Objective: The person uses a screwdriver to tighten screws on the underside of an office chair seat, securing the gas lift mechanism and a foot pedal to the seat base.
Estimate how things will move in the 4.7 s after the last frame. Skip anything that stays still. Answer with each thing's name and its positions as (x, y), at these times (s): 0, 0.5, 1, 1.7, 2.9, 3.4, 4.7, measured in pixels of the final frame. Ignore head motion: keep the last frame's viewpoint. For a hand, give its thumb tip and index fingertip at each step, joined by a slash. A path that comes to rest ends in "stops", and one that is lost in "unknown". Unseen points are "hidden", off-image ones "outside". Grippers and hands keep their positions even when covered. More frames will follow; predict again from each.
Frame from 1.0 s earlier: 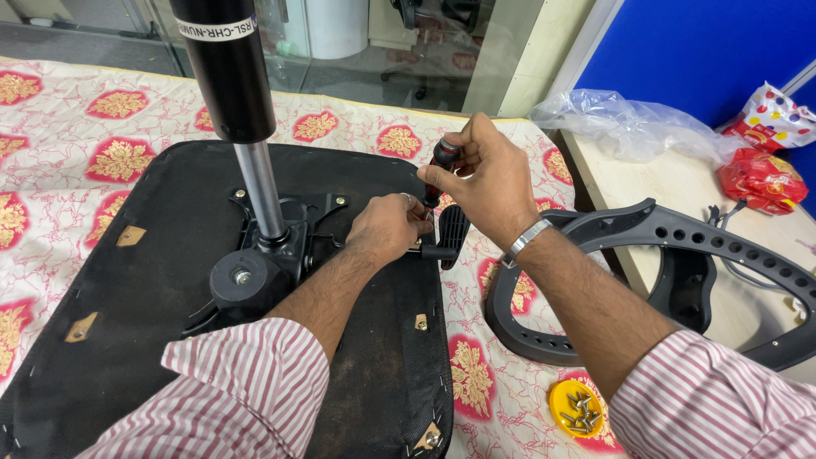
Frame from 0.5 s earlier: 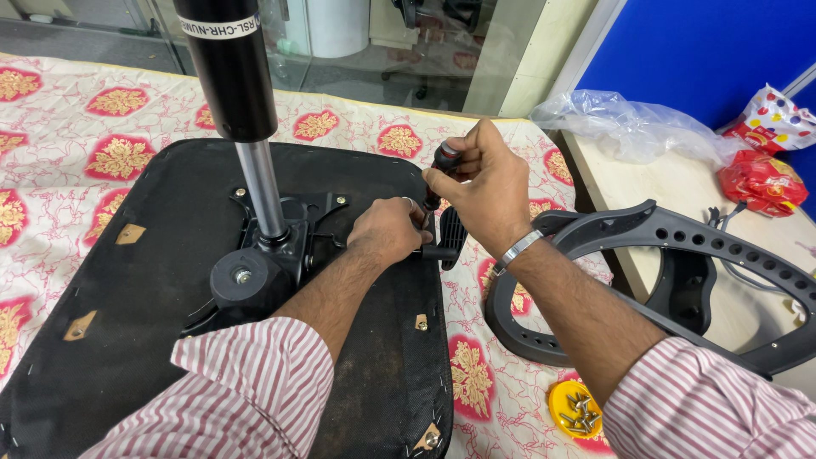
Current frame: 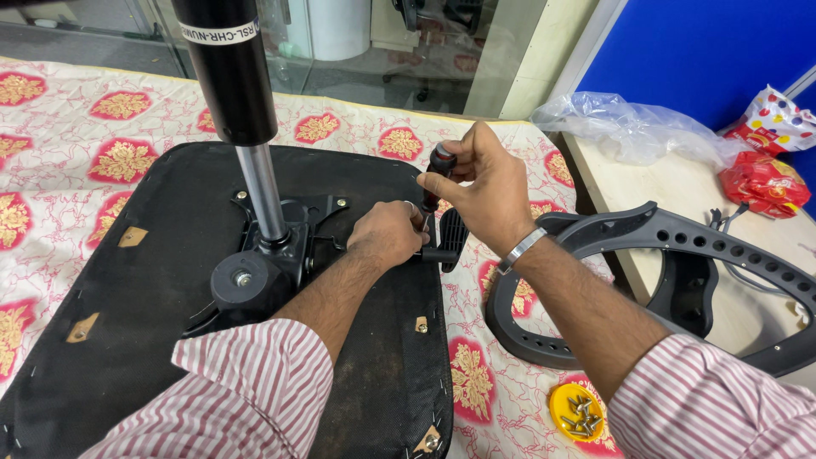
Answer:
red and black screwdriver: (431, 198) (432, 194) (432, 197) (432, 199) (426, 231) (439, 266) (453, 302)
left hand: (425, 241)/(419, 234) (415, 245)/(421, 229) (412, 227)/(420, 215) (431, 231)/(420, 221) (438, 260)/(439, 258) (415, 312)/(420, 308) (420, 330)/(424, 323)
right hand: (424, 176)/(459, 160) (426, 171)/(460, 153) (424, 176)/(462, 158) (426, 178)/(457, 164) (562, 286)/(579, 286) (606, 416)/(603, 399) (593, 366)/(587, 377)

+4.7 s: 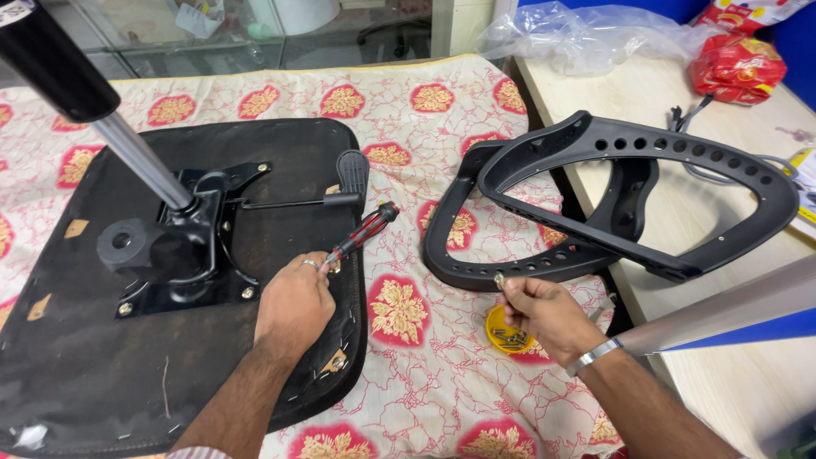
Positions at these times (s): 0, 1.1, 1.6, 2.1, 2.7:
red and black screwdriver: (352, 241) (167, 292) (142, 303) (95, 312) (91, 304)
small metal screw: (500, 280) (169, 329) (50, 352) outside outside
left hand: (320, 270)/(326, 264) (154, 349)/(172, 339) (64, 357)/(74, 347) outside outside
right hand: (508, 285)/(503, 296) (202, 334)/(215, 307) (127, 300)/(184, 228) (83, 320)/(83, 251) (81, 310)/(71, 245)

